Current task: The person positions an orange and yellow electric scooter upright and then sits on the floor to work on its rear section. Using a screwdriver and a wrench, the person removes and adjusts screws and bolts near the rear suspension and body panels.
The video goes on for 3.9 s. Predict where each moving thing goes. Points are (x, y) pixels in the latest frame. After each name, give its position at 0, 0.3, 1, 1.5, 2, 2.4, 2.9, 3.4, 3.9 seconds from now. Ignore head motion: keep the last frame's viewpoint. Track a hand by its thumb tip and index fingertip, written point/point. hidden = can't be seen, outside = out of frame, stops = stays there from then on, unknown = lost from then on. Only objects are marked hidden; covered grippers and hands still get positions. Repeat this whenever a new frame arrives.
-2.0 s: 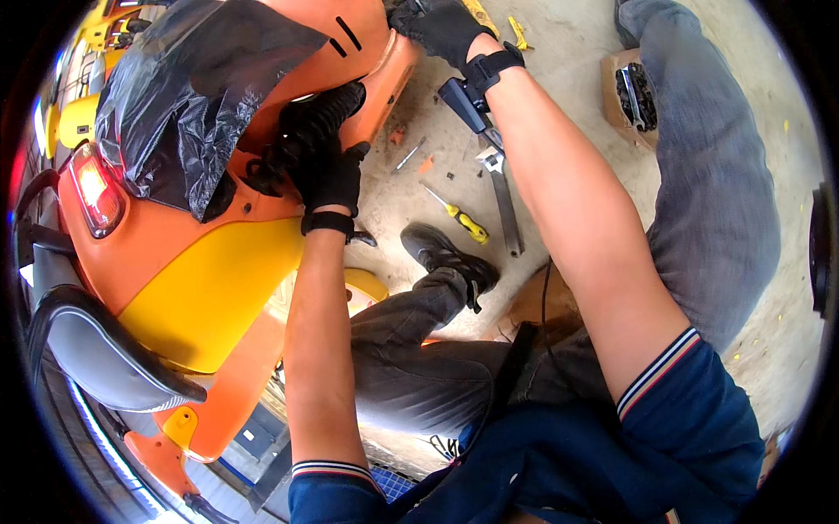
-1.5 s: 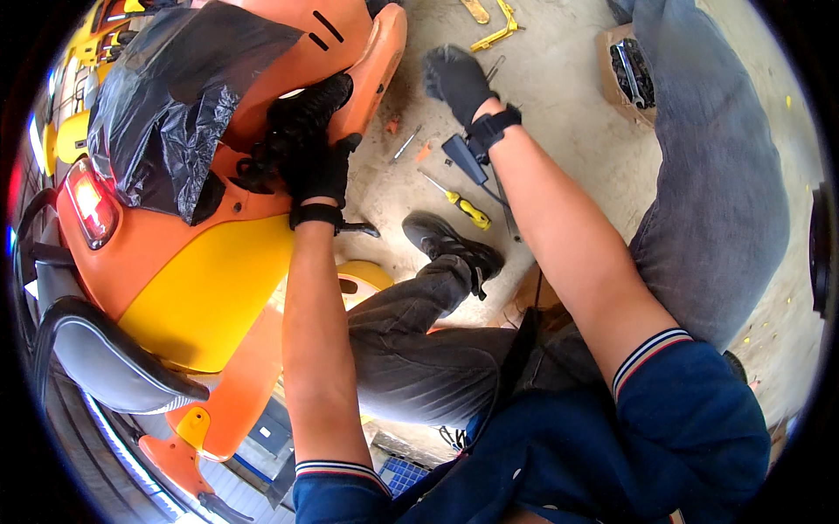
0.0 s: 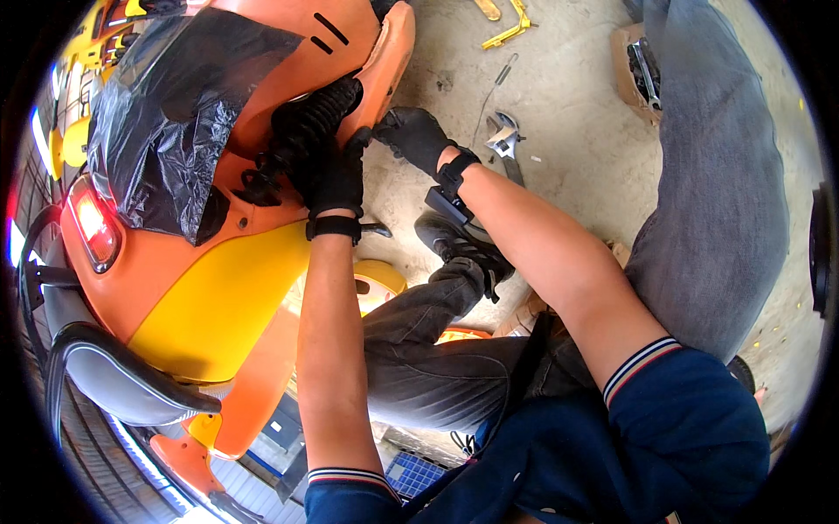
small silver screw: (392, 118) (395, 117) (402, 109) (401, 99) (404, 73) (407, 48) (412, 11) (406, 7) outside
left hand: (365, 131)/(317, 109) (365, 127)/(328, 111) (364, 130)/(325, 113) (367, 128)/(332, 112) (364, 130)/(330, 115) (365, 131)/(320, 108) (362, 132)/(334, 102) (366, 133)/(322, 106) (363, 132)/(321, 109)
right hand: (377, 132)/(381, 137) (377, 130)/(383, 137) (387, 120)/(383, 119) (384, 117)/(380, 107) (380, 117)/(377, 117) (427, 27)/(424, 13) (396, 13)/(385, 7) (384, 10)/(376, 6) (388, 7)/(376, 2)

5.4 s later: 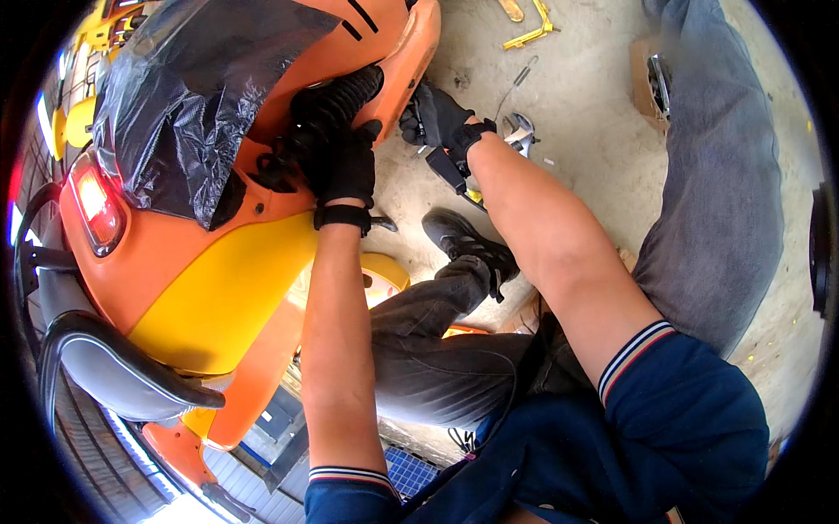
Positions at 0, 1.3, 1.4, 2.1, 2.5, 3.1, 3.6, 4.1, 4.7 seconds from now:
orange plastic side cover panel: (405, 68) (403, 74) (402, 73) (403, 71) (403, 72) (403, 71) (405, 90) (403, 81) (402, 81)
left hand: (376, 123)/(342, 107) (371, 136)/(339, 121) (367, 137)/(337, 125) (372, 137)/(345, 136) (372, 135)/(341, 130) (370, 141)/(350, 135) (382, 155)/(379, 140) (376, 156)/(376, 141) (372, 159)/(372, 141)
right hand: (410, 78)/(405, 98) (395, 96)/(394, 113) (396, 95)/(395, 114) (404, 93)/(398, 116) stops

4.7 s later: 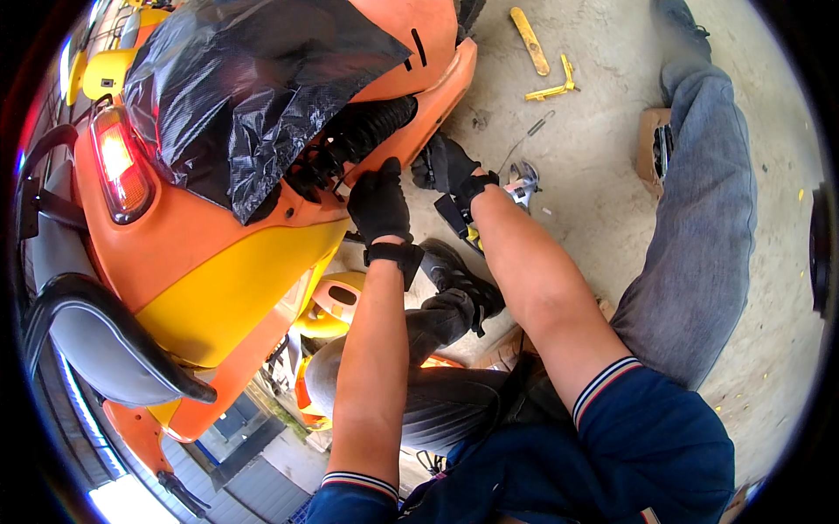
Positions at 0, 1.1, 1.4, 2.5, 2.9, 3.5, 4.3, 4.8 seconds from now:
small silver screw: hidden hidden hidden (499, 173) (500, 173) (501, 175) (501, 117) (498, 94)
left hand: (385, 182)/(388, 165) (378, 165)/(400, 168) (358, 182)/(400, 149) (358, 166)/(382, 131) (362, 171)/(386, 134) (362, 171)/(385, 137) (341, 181)/(363, 140) (343, 182)/(367, 142)
right hand: (425, 124)/(417, 146) (479, 164)/(480, 169) (488, 177)/(489, 182) (487, 181)/(485, 184) (487, 177)/(485, 183) (487, 182)/(486, 186) (488, 123)/(483, 127) (478, 104)/(481, 81)

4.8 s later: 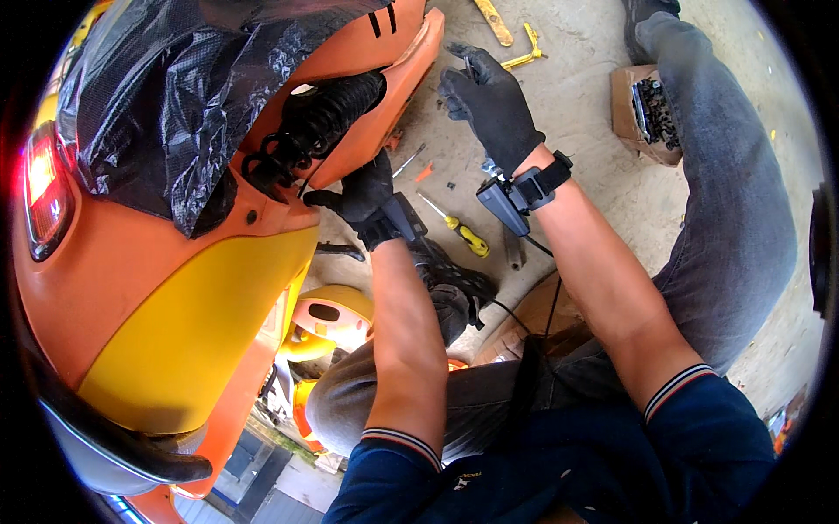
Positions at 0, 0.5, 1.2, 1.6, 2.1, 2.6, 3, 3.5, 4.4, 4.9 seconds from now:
small silver screw: (468, 64) (467, 67) (465, 74) (457, 85) (448, 97) (446, 103) (447, 94) (447, 27) (481, 85) (470, 114)
left hand: (306, 186)/(325, 140) (319, 178)/(336, 141) (320, 184)/(338, 149) (320, 183)/(339, 147) (344, 165)/(349, 140) (357, 159)/(355, 135) (322, 175)/(342, 136) (324, 180)/(345, 140) (322, 166)/(335, 134) (330, 175)/(341, 145)
right hand: (449, 76)/(447, 54) (447, 79)/(446, 52) (446, 86)/(447, 66) (441, 93)/(440, 97) (434, 106)/(435, 116) (432, 113)/(434, 123) (432, 102)/(433, 112) (432, 32)/(438, 46) (465, 87)/(461, 100) (453, 115)/(458, 132)

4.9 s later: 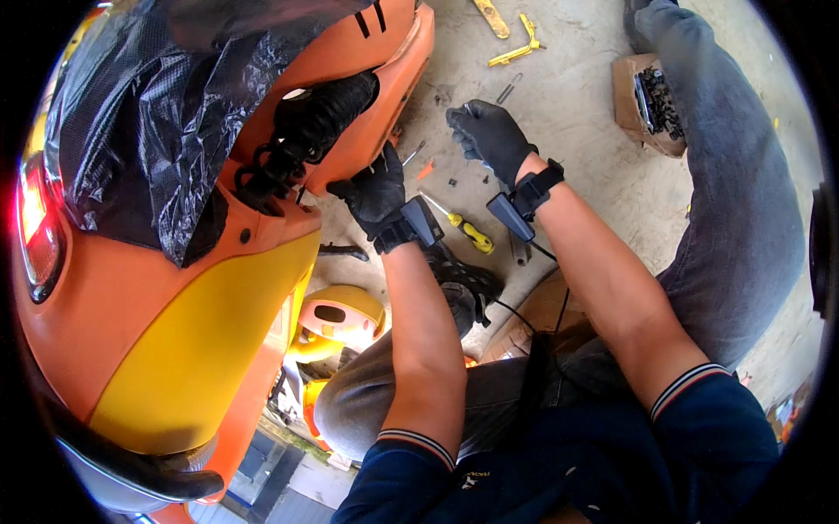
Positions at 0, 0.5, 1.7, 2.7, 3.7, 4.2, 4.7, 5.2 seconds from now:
small silver screw: (468, 110) (465, 123) (438, 11) hidden hidden (485, 67) (476, 90) hidden
left hand: (328, 178)/(338, 147) (328, 179)/(340, 149) (328, 182)/(341, 151) (323, 183)/(335, 148) (325, 176)/(341, 142) (326, 175)/(343, 141) (328, 175)/(343, 144) (325, 162)/(334, 132)
right hand: (451, 112)/(457, 129) (449, 131)/(458, 145) (421, 22)/(409, 11) (413, 29)/(412, 23) (413, 29)/(406, 13) (467, 71)/(464, 82) (458, 101)/(458, 107) (435, 137)/(435, 150)

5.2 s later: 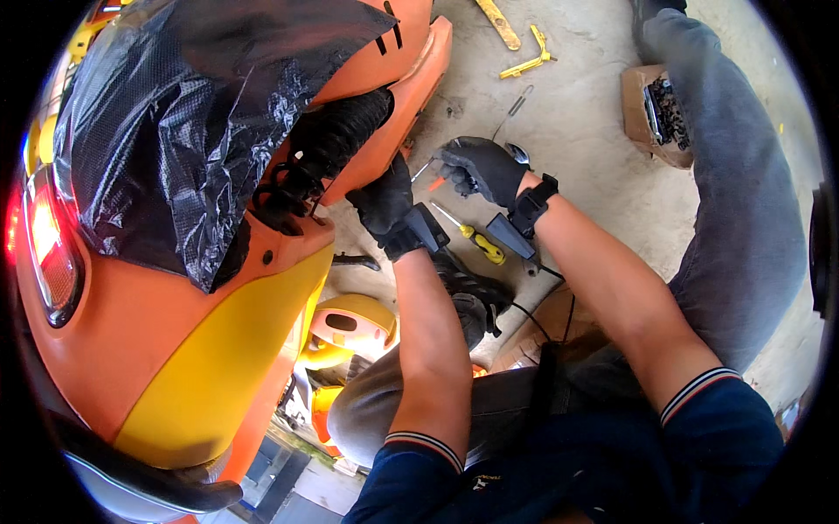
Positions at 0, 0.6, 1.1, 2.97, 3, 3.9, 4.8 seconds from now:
orange plastic side cover panel: (392, 124) (390, 125) (391, 125) (391, 122) (391, 122) (381, 125) (392, 94)
left hand: (337, 173)/(346, 143) (342, 187)/(351, 159) (342, 181)/(355, 154) (340, 188)/(350, 158) (340, 187)/(350, 158) (409, 191)/(407, 182) (377, 166)/(339, 121)
right hand: (446, 149)/(446, 162) (452, 147)/(452, 155) (452, 149)/(452, 158) (523, 131)/(518, 122) (526, 132)/(521, 123) (517, 121)/(524, 103) (438, 128)/(435, 128)

